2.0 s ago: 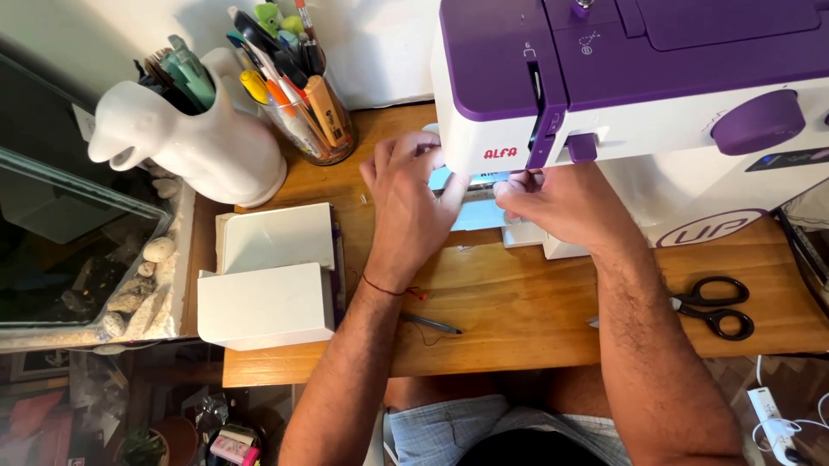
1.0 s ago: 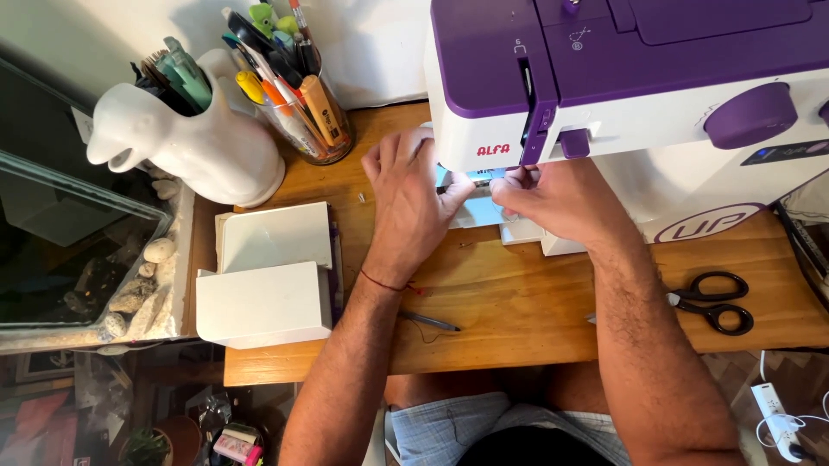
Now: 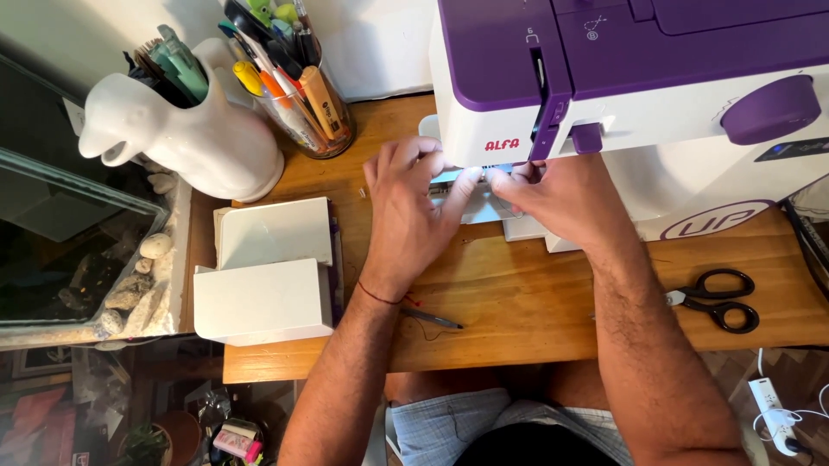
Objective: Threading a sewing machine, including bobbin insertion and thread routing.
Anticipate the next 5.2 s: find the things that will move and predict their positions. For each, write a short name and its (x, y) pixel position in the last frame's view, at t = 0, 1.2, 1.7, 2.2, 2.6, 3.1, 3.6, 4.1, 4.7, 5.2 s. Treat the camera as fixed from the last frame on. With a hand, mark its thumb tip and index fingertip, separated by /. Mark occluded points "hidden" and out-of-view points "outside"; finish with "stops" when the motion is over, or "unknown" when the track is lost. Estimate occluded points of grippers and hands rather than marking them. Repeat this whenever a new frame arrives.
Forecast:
thin black sewing thread: hidden hidden hidden hidden hidden (488, 170) (477, 166) (458, 160) (446, 151) (443, 161)
left hand: (470, 174)/(452, 182) (471, 179)/(452, 177) (454, 183)/(460, 181) (462, 171)/(454, 171) (477, 183)/(462, 186) (449, 165)/(442, 170) (431, 149)/(432, 147) (404, 137)/(407, 134) (384, 129)/(382, 129) (349, 120)/(354, 119)
right hand: (506, 174)/(523, 202) (510, 177)/(517, 201) (509, 181)/(514, 201) (508, 184)/(517, 208) (515, 175)/(520, 211) (527, 180)/(530, 200) (535, 197)/(533, 171) (564, 227)/(551, 208) (535, 230)/(525, 208) (540, 242)/(536, 221)

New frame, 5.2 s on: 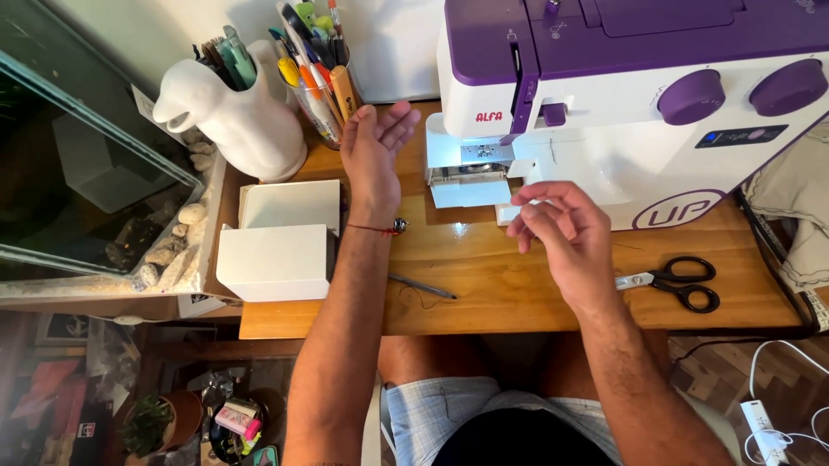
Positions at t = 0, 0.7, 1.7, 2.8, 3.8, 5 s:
thin black sewing thread: (447, 145) (451, 147) (445, 150) (445, 149) (445, 150) (483, 149)
left hand: (368, 111)/(373, 112) (381, 99)/(382, 103) (404, 98)/(405, 107) (410, 102)/(410, 115) (415, 104)/(413, 123) (467, 154)/(457, 159)
right hand: (526, 210)/(523, 193) (510, 176)/(512, 167) (483, 153)/(487, 134) (492, 153)/(514, 155) (474, 149)/(509, 109) (507, 148)/(521, 148)

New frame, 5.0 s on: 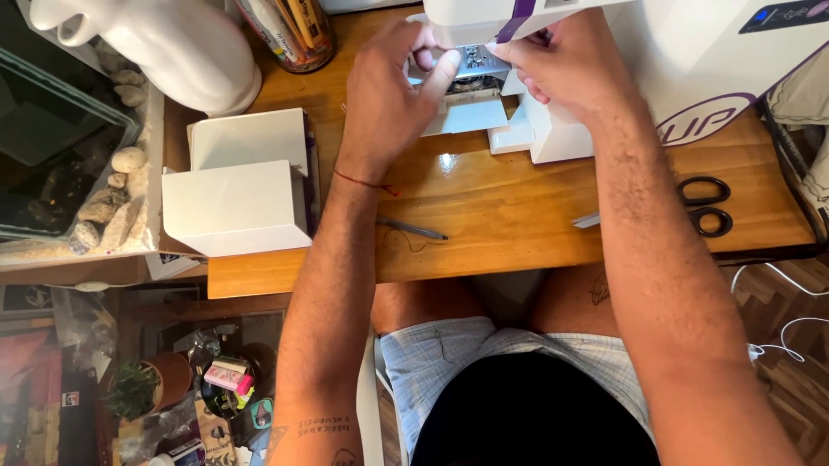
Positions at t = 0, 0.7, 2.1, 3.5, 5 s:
thin black sewing thread: (471, 50) (475, 51) (455, 53) (489, 89) (484, 46)
left hand: (452, 56)/(440, 63) (473, 67)/(446, 74) (430, 60)/(433, 52) (463, 50)/(456, 49) (428, 42)/(425, 38)
right hand: (500, 49)/(517, 47) (502, 53)/(526, 55) (482, 58)/(481, 42) (513, 127)/(508, 126) (527, 46)/(525, 47)

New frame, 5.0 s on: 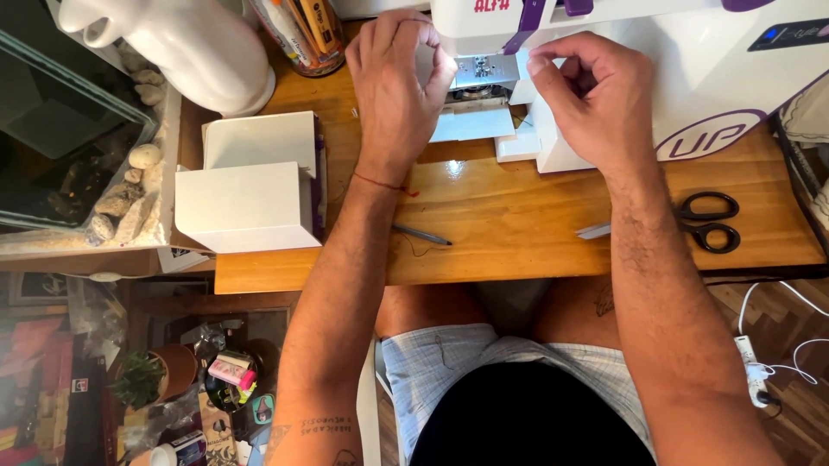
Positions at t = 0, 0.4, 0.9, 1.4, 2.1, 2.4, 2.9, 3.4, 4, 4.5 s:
thin black sewing thread: (492, 57) (477, 57) (439, 63) (440, 62) (439, 64) (438, 63) (438, 64) (431, 62) stops
left hand: (437, 52)/(434, 47) (444, 58)/(443, 56) (361, 75)/(372, 68) (362, 86)/(374, 84) (349, 91)/(363, 82) (373, 80)/(374, 67) (380, 77)/(375, 70) (322, 64)/(325, 67) (300, 38)/(314, 27) (331, 31)/(348, 19)
right hand: (534, 58)/(533, 59) (515, 71)/(518, 62) (489, 91)/(504, 71) (487, 79)/(489, 65) (498, 73)/(539, 97) (497, 63)/(523, 106) (494, 79)/(512, 95) (491, 80)/(502, 94) (495, 74)/(501, 76) (495, 66)/(508, 80)

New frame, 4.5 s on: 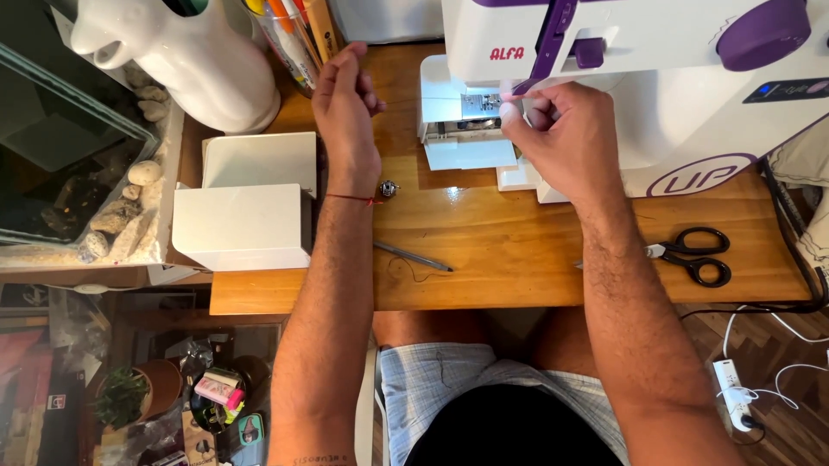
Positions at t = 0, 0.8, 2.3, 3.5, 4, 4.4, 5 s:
thin black sewing thread: (443, 96) (445, 99) (490, 99) (419, 210) (466, 177) (508, 94) (494, 96)
left hand: (346, 60)/(364, 49) (405, 82)/(413, 62) (469, 93)/(457, 96) (416, 214)/(415, 217) (469, 122)/(470, 122) (477, 104)/(472, 112) (474, 103)/(470, 107)
right hand: (509, 103)/(521, 117) (501, 98)/(514, 104) (517, 102)/(521, 120) (427, 210)/(426, 219) (453, 242)/(449, 237) (538, 101)/(533, 105) (529, 101)/(530, 117)

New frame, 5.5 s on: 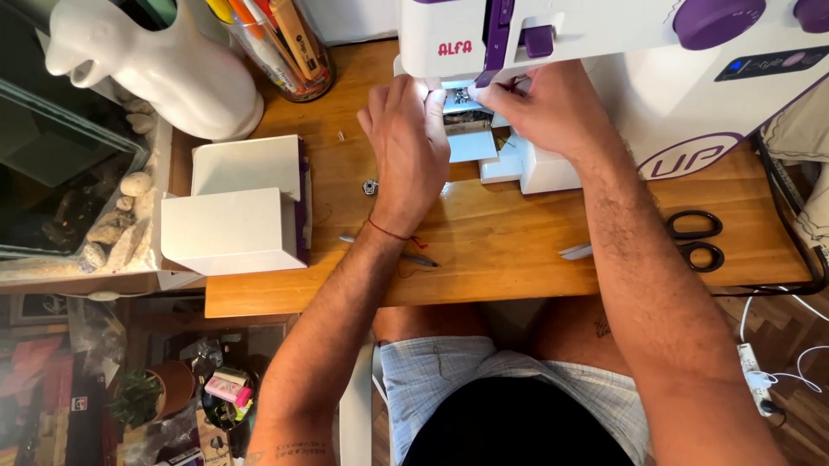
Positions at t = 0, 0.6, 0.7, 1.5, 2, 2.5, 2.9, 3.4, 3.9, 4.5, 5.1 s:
thin black sewing thread: (456, 88) (458, 89) (458, 88) (464, 93) (474, 113) (479, 154) (485, 210) (473, 113) (462, 111) (459, 100) (463, 119)
left hand: (432, 94)/(438, 94) (438, 86)/(426, 86) (440, 87)/(423, 87) (451, 99)/(422, 117) (453, 132)/(446, 133) (479, 212)/(474, 174) (479, 178)/(478, 150) (480, 120)/(474, 111) (450, 117)/(447, 110) (434, 120)/(432, 111) (450, 121)/(448, 117)
right hand: (488, 90)/(483, 90) (487, 90)/(497, 95) (488, 90)/(495, 96) (476, 88)/(492, 96) (493, 100)/(499, 108) (492, 199)/(497, 203) (494, 258)/(492, 257) (545, 254)/(543, 240) (484, 126)/(471, 126) (501, 69)/(493, 77) (484, 119)/(503, 140)

